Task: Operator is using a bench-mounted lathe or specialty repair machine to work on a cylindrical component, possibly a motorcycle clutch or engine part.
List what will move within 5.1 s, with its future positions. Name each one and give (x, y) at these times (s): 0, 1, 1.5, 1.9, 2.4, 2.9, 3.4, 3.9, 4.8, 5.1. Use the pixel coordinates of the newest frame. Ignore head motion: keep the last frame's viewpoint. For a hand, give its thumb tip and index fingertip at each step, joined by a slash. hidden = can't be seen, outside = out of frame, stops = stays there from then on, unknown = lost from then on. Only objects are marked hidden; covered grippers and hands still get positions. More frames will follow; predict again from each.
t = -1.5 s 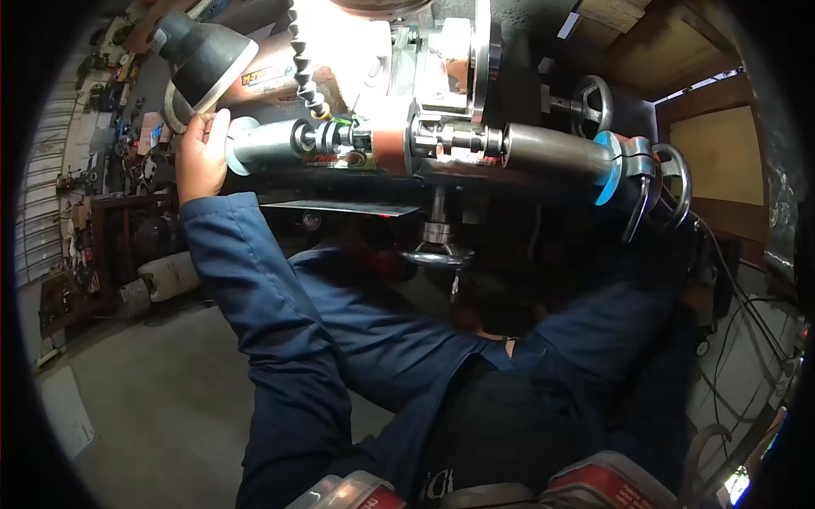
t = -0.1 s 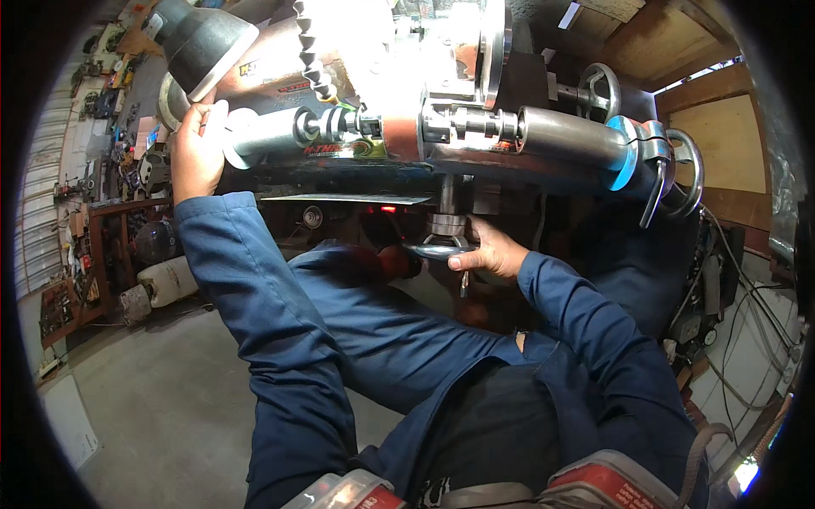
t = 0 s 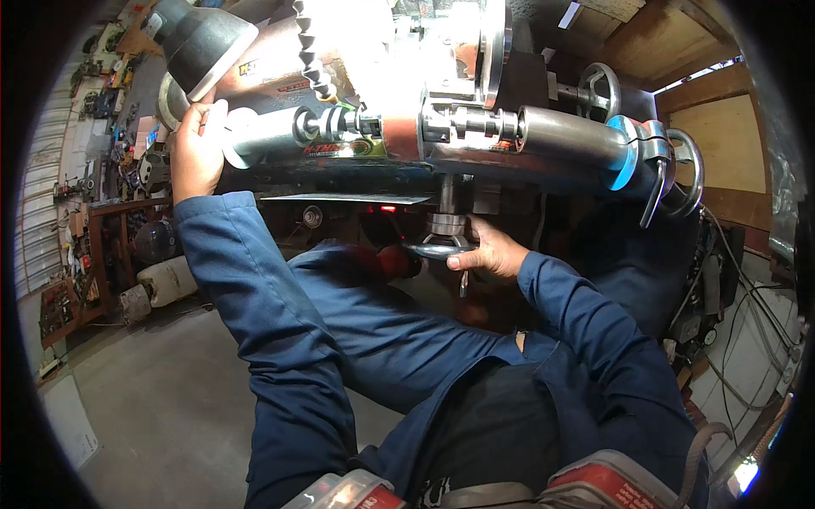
camshaft in cylindrical rocking fixture: (405, 129) (402, 125) (402, 124) (415, 129) (418, 127) (431, 118) (436, 115) (420, 118) (457, 103) (463, 105)
right hand: (449, 266)/(440, 222) (445, 263)/(444, 221) (444, 262)/(441, 224) (508, 297)/(504, 241) (657, 203)/(680, 158) (651, 183)/(661, 161) (647, 201)/(662, 181) (700, 181)/(709, 151) (656, 125)/(657, 137) (641, 120)/(642, 135)

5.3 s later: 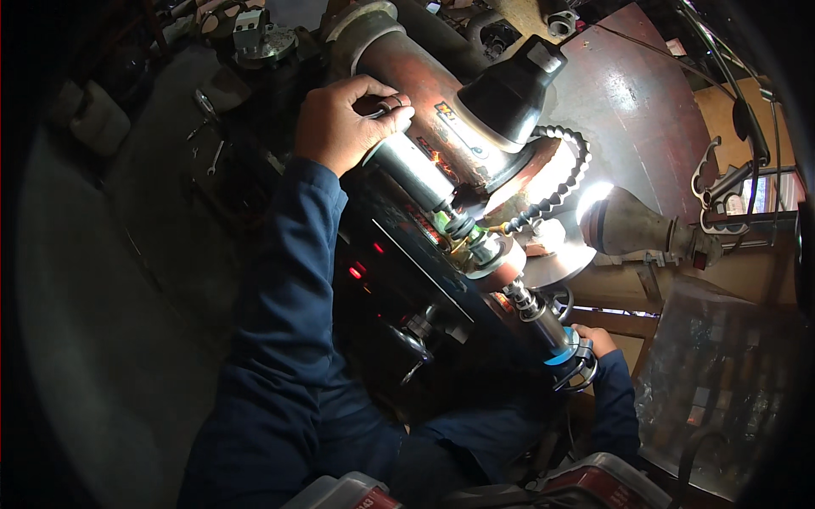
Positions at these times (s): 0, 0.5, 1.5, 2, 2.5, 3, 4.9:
camshaft in cylindrical rocking fixture: (500, 263) (496, 263) (480, 257) (475, 256) (474, 256) (488, 259) (487, 264)
left hand: (406, 110)/(392, 97) (398, 110)/(389, 96) (393, 103)/(381, 88) (385, 103)/(374, 89) (379, 102)/(371, 88) (373, 99)/(365, 86) (409, 105)/(394, 94)
right hand: (575, 326)/(569, 336) (595, 349)/(590, 345) (549, 373)/(555, 361) (541, 368)/(552, 355) (533, 373)/(550, 357) (555, 381)/(577, 372) (549, 334)/(548, 343)

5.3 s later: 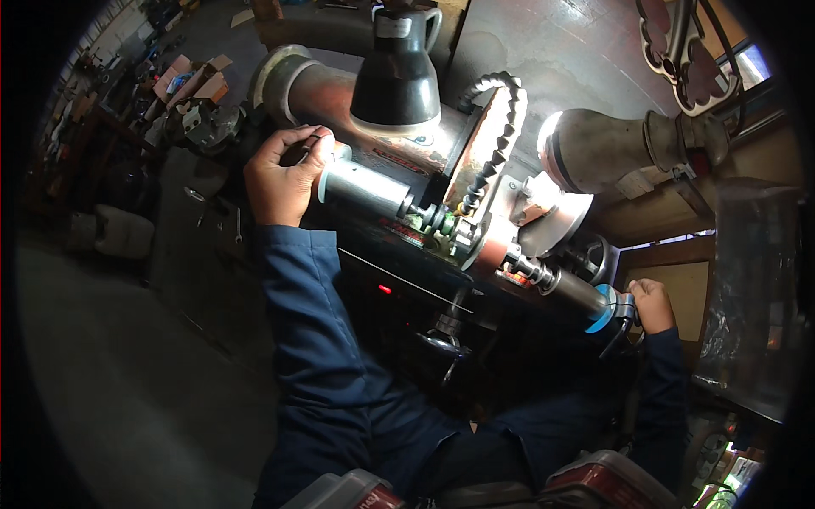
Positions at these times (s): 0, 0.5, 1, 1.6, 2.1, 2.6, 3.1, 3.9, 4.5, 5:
chrome spindle handwheel: (633, 314) (635, 315) (631, 327) (631, 327) (629, 327) (629, 327) (635, 317) (631, 331) (633, 316) (632, 321)
camshaft in cylindrical rocking fixture: (492, 246) (489, 244) (483, 243) (472, 244) (476, 243) (482, 242) (488, 241) (489, 249) (495, 238) (481, 256)
left hand: (328, 138)/(316, 133) (326, 137)/(313, 129) (314, 137)/(304, 131) (309, 139)/(299, 132) (306, 140)/(294, 132) (307, 139)/(295, 131) (309, 140)/(298, 131) (327, 137)/(317, 131) (333, 133)/(324, 130) (326, 145)/(317, 144)
right hand: (633, 281)/(630, 294) (648, 307)/(646, 296) (616, 350)/(631, 339) (595, 303)/(600, 283) (604, 329)/(616, 309) (617, 349)/(638, 329) (645, 317)/(650, 295) (622, 299)/(618, 298) (603, 284)/(601, 296) (639, 313)/(641, 302)

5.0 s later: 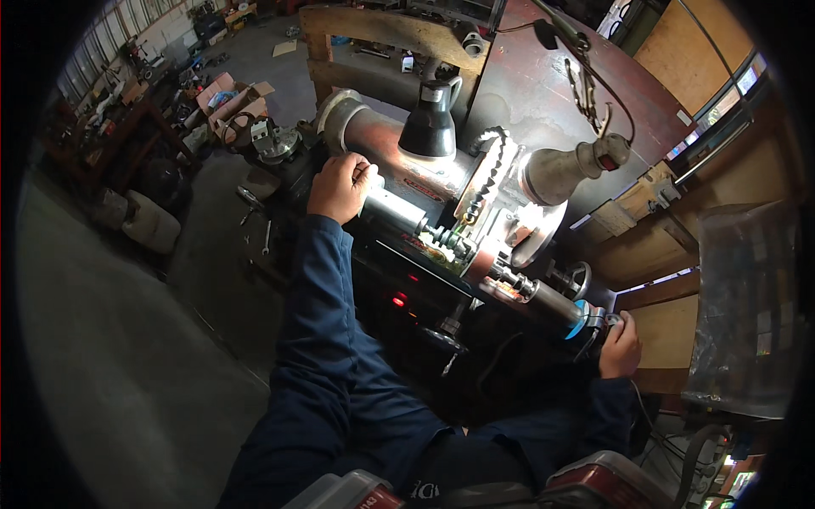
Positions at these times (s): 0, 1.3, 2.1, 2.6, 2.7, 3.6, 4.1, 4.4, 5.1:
camshaft in cylindrical rocking fixture: (480, 263) (480, 266) (481, 266) (477, 277) (482, 271) (490, 265) (490, 260) (493, 261) (498, 264)
left hand: (372, 170)/(364, 168) (344, 155)/(352, 166) (313, 136)/(338, 149) (315, 133)/(345, 146) (330, 139)/(358, 160) (321, 134)/(350, 152) (354, 137)/(372, 157) (392, 164)/(392, 163) (392, 165)/(389, 148)
right hand: (617, 323)/(620, 315) (555, 326)/(556, 304) (557, 325)/(558, 305) (558, 326)/(561, 309) (559, 326)/(562, 311) (562, 323)/(564, 303) (564, 312)/(564, 296) (566, 314)/(566, 296) (632, 319)/(629, 309)

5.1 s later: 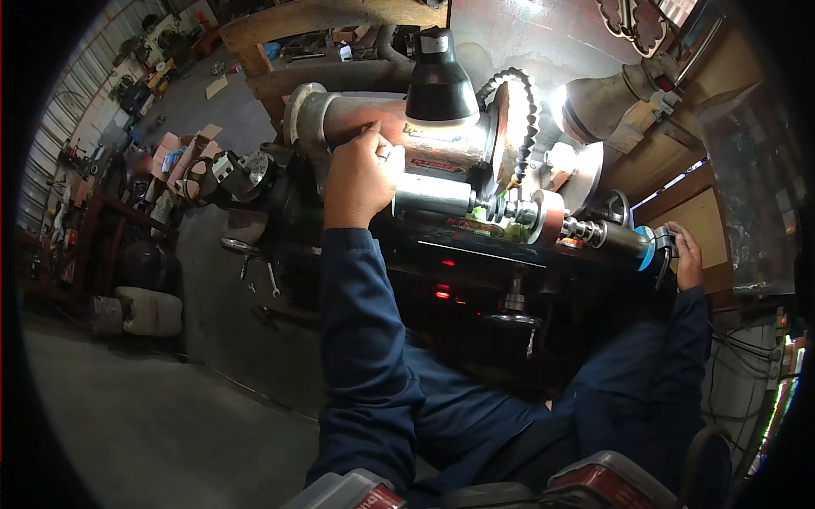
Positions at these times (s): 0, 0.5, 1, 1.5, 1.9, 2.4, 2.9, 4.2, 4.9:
spoked metal traverse handwheel: (614, 210) (614, 210) (614, 210) (612, 215) (605, 223) (602, 225) (609, 220) (613, 211) (613, 211)
camshaft in cylindrical rocking fixture: (546, 219) (546, 217) (539, 220) (531, 222) (526, 224) (526, 222) (523, 223) (537, 219) (537, 219)
left hand: (398, 147)/(385, 129) (399, 148)/(384, 128) (391, 152)/(382, 146) (383, 155)/(377, 156) (375, 158)/(371, 150) (379, 155)/(372, 149) (375, 157)/(369, 152) (390, 151)/(375, 156) (385, 152)/(373, 156)
right hand: (679, 232)/(672, 223) (661, 233)/(660, 233) (630, 220)/(624, 225) (622, 207)/(617, 210) (619, 219)/(618, 223) (611, 233)/(609, 229) (623, 244)/(623, 246) (502, 347)/(494, 339) (509, 358)/(504, 348)

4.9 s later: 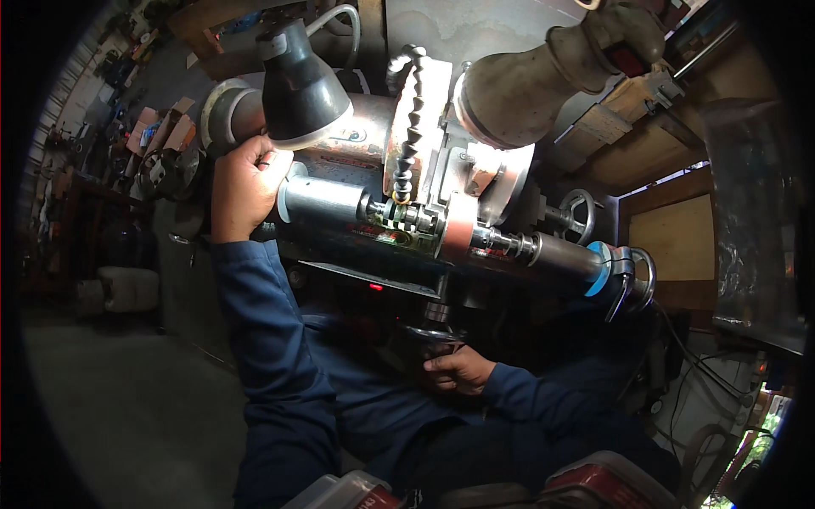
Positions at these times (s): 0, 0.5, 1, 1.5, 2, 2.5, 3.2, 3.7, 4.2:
camshaft in cylindrical rocking fixture: (457, 228) (455, 231) (458, 228) (458, 228) (458, 228) (458, 228) (458, 228) (480, 223) (518, 213)
left hand: (284, 155)/(273, 158) (263, 144)/(260, 139) (286, 246)/(295, 251) (298, 242)/(306, 246) (308, 248)/(311, 250) (308, 250)/(313, 246) (234, 197)/(222, 188) (272, 174)/(261, 166) unknown
right hand: (426, 368)/(424, 356) (458, 399)/(466, 383) (318, 253)/(303, 259) (311, 244)/(310, 246) (320, 250)/(316, 248) (329, 248)/(329, 251) (661, 282)/(670, 261) (659, 248)/(655, 241) (635, 236)/(635, 252)

